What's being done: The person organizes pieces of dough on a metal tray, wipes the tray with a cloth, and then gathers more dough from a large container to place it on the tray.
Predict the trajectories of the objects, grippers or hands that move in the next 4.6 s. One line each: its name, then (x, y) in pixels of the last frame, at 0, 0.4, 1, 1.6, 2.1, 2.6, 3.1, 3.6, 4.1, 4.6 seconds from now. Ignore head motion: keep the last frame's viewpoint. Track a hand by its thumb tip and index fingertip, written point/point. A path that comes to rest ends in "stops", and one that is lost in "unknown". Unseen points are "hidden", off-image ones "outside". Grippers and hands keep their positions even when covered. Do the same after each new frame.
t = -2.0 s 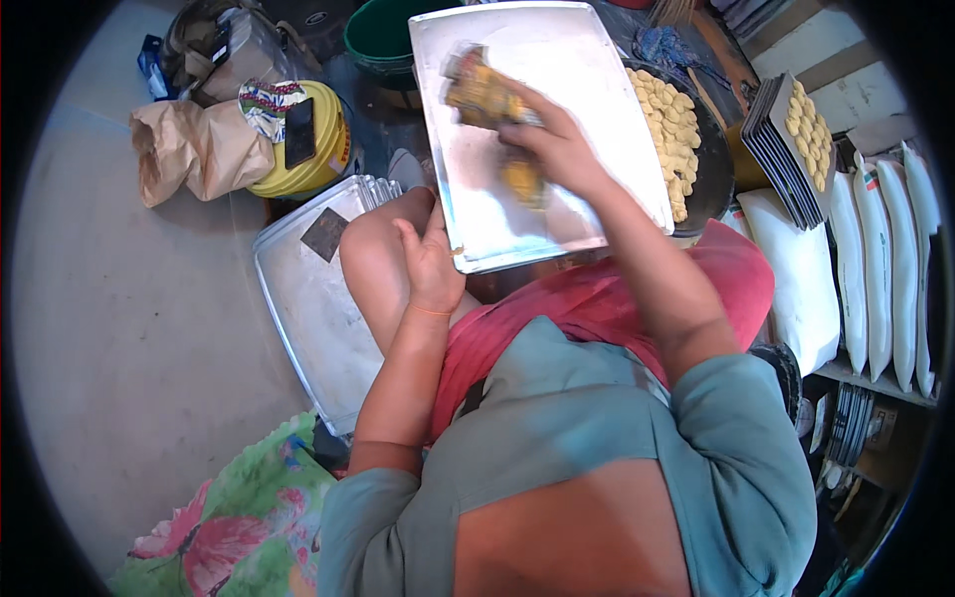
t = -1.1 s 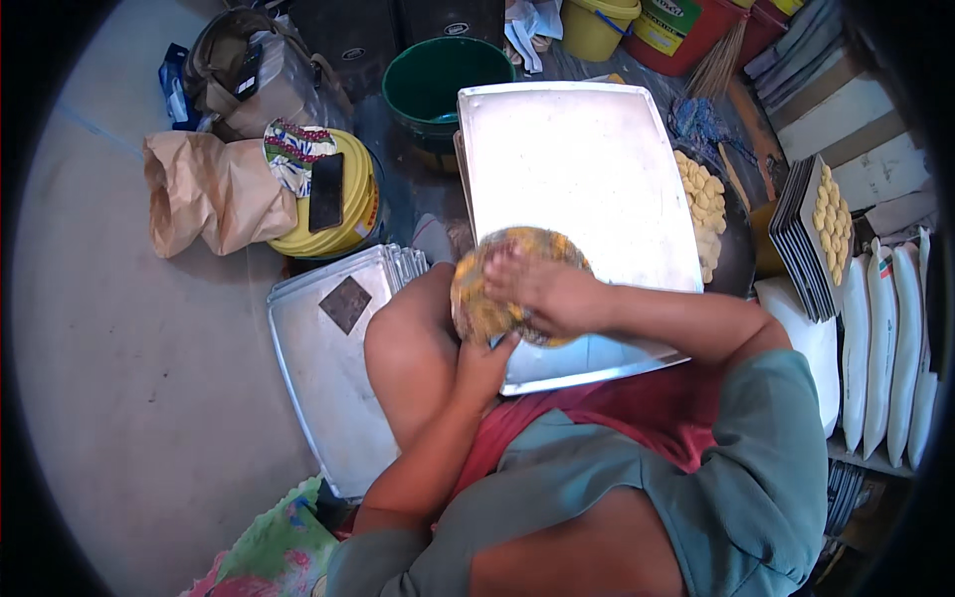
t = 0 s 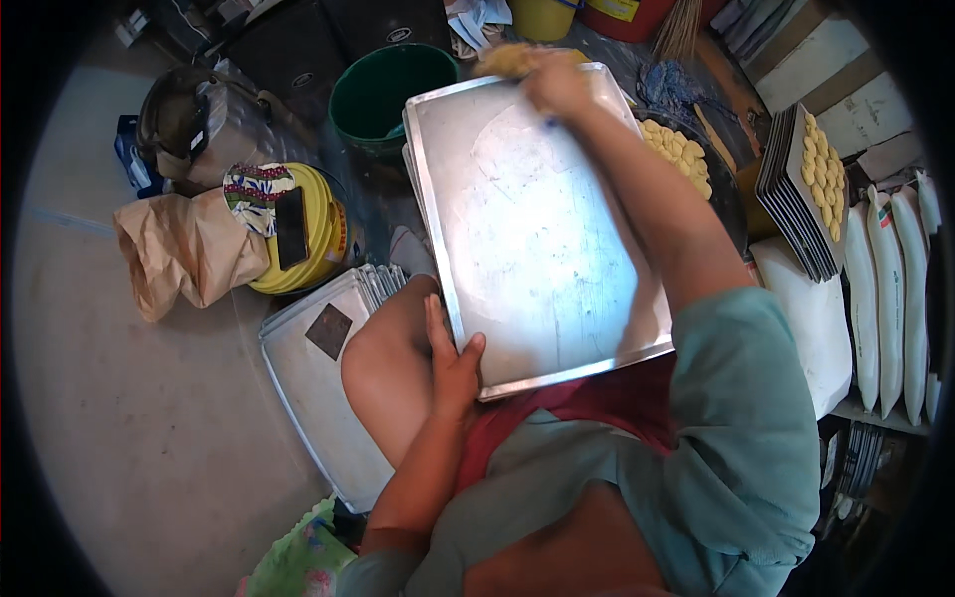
silver metal baking tray: (537, 231) (538, 229) (553, 236) (553, 219) (549, 225) (546, 213) stops
round yellow patterned cloth: (525, 66) (453, 207) (659, 317) (413, 238) (604, 214) (302, 356) (310, 398) stops
left hand: (483, 338)/(441, 299) (477, 336)/(440, 297) (484, 325)/(447, 289) (480, 319)/(458, 283) (466, 310)/(449, 280) (270, 396)/(260, 376) (369, 264)/(351, 246) (451, 216)/(448, 205) (460, 211)/(461, 209) (463, 207)/(461, 204)
right hand: (536, 96)/(531, 75) (475, 213)/(444, 188) (658, 353)/(657, 308) (414, 279)/(404, 233) (586, 255)/(607, 219) (406, 410)/(372, 359) (589, 151)/(646, 97) unknown

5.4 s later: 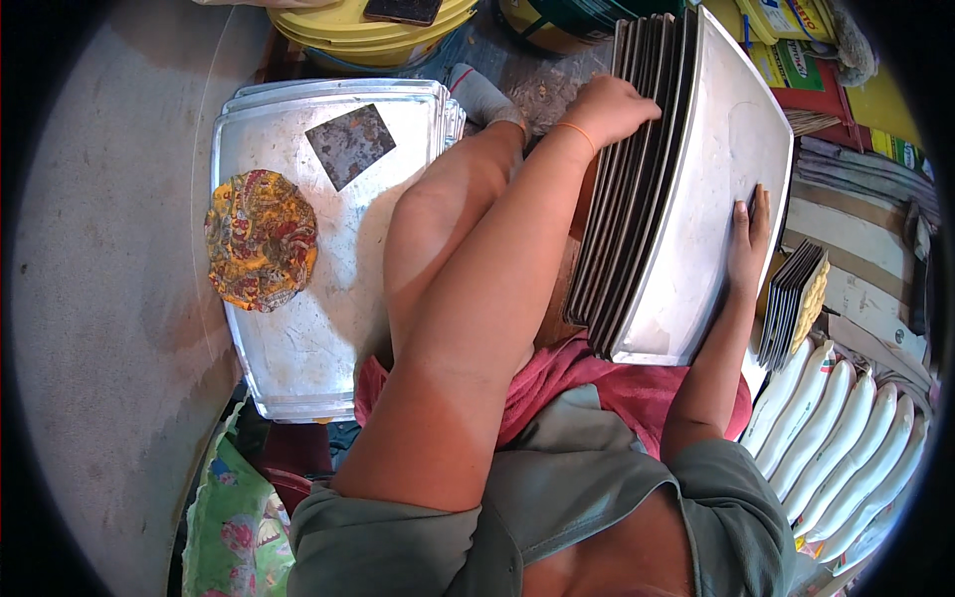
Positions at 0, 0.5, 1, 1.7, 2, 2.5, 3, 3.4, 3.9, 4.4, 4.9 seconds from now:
left hand: (647, 109)/(636, 107) (614, 121)/(599, 93) (620, 114)/(614, 111) (636, 115)/(628, 107) (655, 108)/(644, 107) (664, 105)/(652, 100) (675, 114)/(670, 73) (788, 236)/(790, 195) (768, 217)/(766, 184) (683, 203)/(668, 180) (658, 199)/(630, 179)
right hand: (741, 203)/(758, 185) (742, 201)/(759, 184) (742, 202)/(759, 184) (742, 202)/(759, 184) (741, 202)/(759, 183) (729, 201)/(753, 184) (776, 237)/(793, 214) (754, 260)/(757, 254) (652, 233)/(671, 218) (668, 256)/(671, 256) (669, 254)/(672, 252)

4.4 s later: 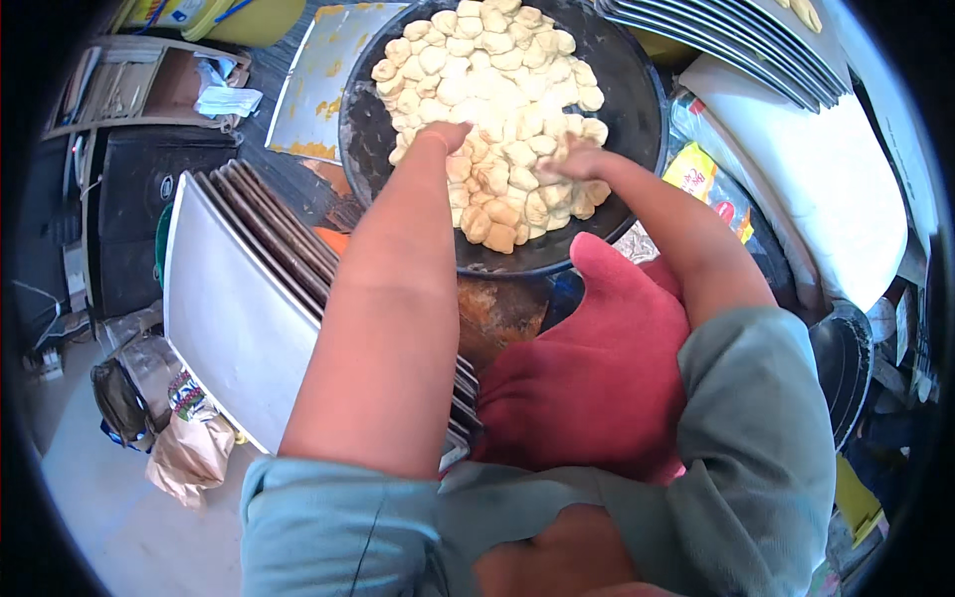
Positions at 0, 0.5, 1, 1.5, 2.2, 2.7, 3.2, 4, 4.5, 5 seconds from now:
clump of dough pieces: hidden hidden hidden (511, 198) (527, 205) (529, 204) (532, 166) (242, 372) (269, 408) (269, 408)
left hand: (463, 119)/(436, 125) (452, 154)/(427, 177) (476, 141)/(449, 152) (519, 177)/(492, 163) (525, 172)/(501, 167) (522, 250)/(510, 178) (526, 184)/(521, 152) (238, 407)/(192, 362) (258, 460)/(202, 433) (706, 511)/(747, 497)
right hand: (540, 165)/(571, 132) (527, 174)/(552, 141) (515, 213)/(520, 164) (517, 194)/(523, 165) (540, 223)/(535, 170) (548, 241)/(533, 170) (542, 182)/(541, 133) (254, 440)/(188, 371) (431, 560)/(354, 520) (706, 520)/(733, 476)

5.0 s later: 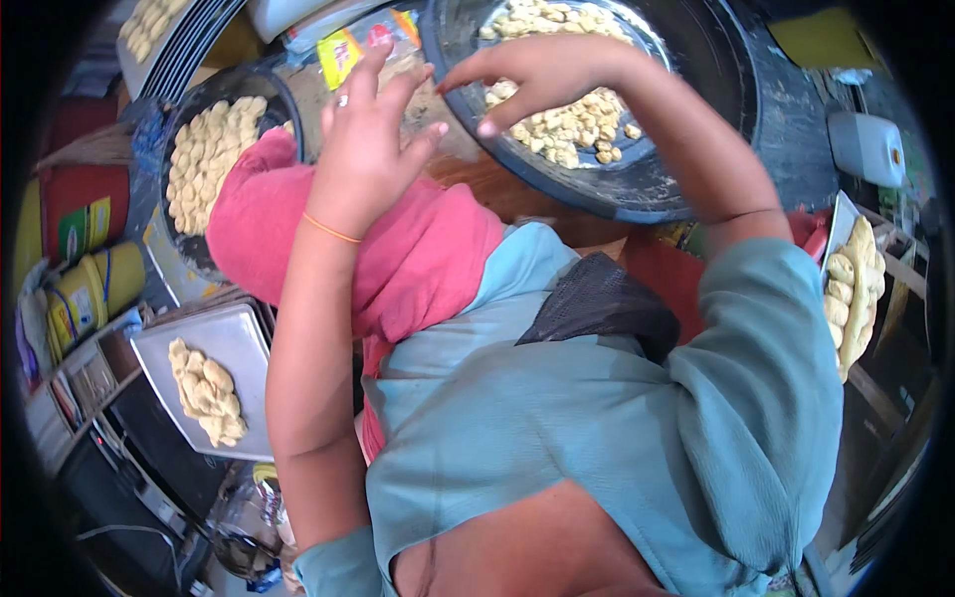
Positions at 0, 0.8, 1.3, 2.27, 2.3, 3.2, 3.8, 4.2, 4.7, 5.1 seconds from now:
left hand: (429, 131)/(417, 74) (401, 157)/(379, 114) (397, 156)/(370, 115) (364, 126)/(310, 89) (369, 125)/(314, 87) (422, 149)/(409, 116) (398, 160)/(380, 113) (418, 165)/(403, 121) stops
right hand: (481, 136)/(438, 90) (446, 162)/(417, 127) (420, 153)/(393, 121) (414, 89)/(408, 37) (413, 89)/(409, 35) (507, 157)/(513, 158) (546, 188)/(532, 162) unknown

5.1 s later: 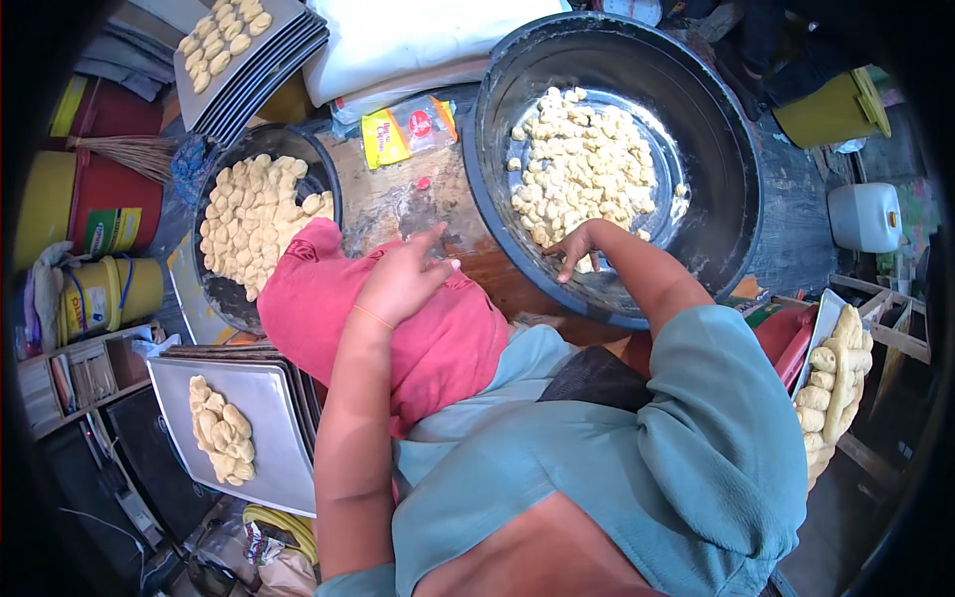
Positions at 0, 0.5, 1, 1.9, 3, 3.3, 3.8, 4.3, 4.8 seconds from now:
left hand: (454, 269)/(440, 227) (458, 274)/(451, 218) (464, 277)/(459, 233) (463, 277)/(456, 233) (440, 575)/(471, 543) outside outside outside (258, 528)/(255, 537)
right hand: (563, 284)/(544, 255) (564, 285)/(546, 254) (561, 285)/(542, 256) (560, 285)/(541, 254) (561, 284)/(542, 257) (564, 282)/(540, 252) (514, 220)/(510, 186) (387, 244)/(364, 214) (264, 354)/(236, 355)

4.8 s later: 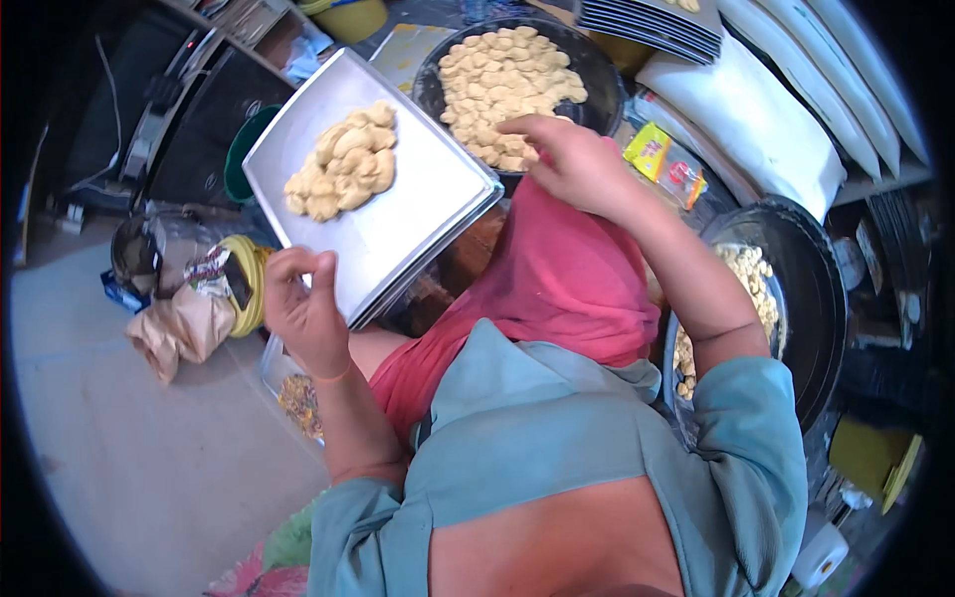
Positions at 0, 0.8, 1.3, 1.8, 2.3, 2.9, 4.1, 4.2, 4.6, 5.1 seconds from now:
yellow and clear plastic packet with orange top: hidden hidden hidden (865, 279) (799, 295) (843, 333) (811, 394) (800, 395) (778, 417) (800, 332)
left hand: (325, 260)/(309, 262) (466, 214)/(459, 166) (706, 233)/(723, 199) (712, 275)/(724, 254) (755, 285)/(806, 299) (810, 288)/(813, 272) (699, 285)/(711, 257) (697, 283)/(708, 255) unknown
right hand: (526, 166)/(505, 137) (707, 109)/(715, 67) unknown

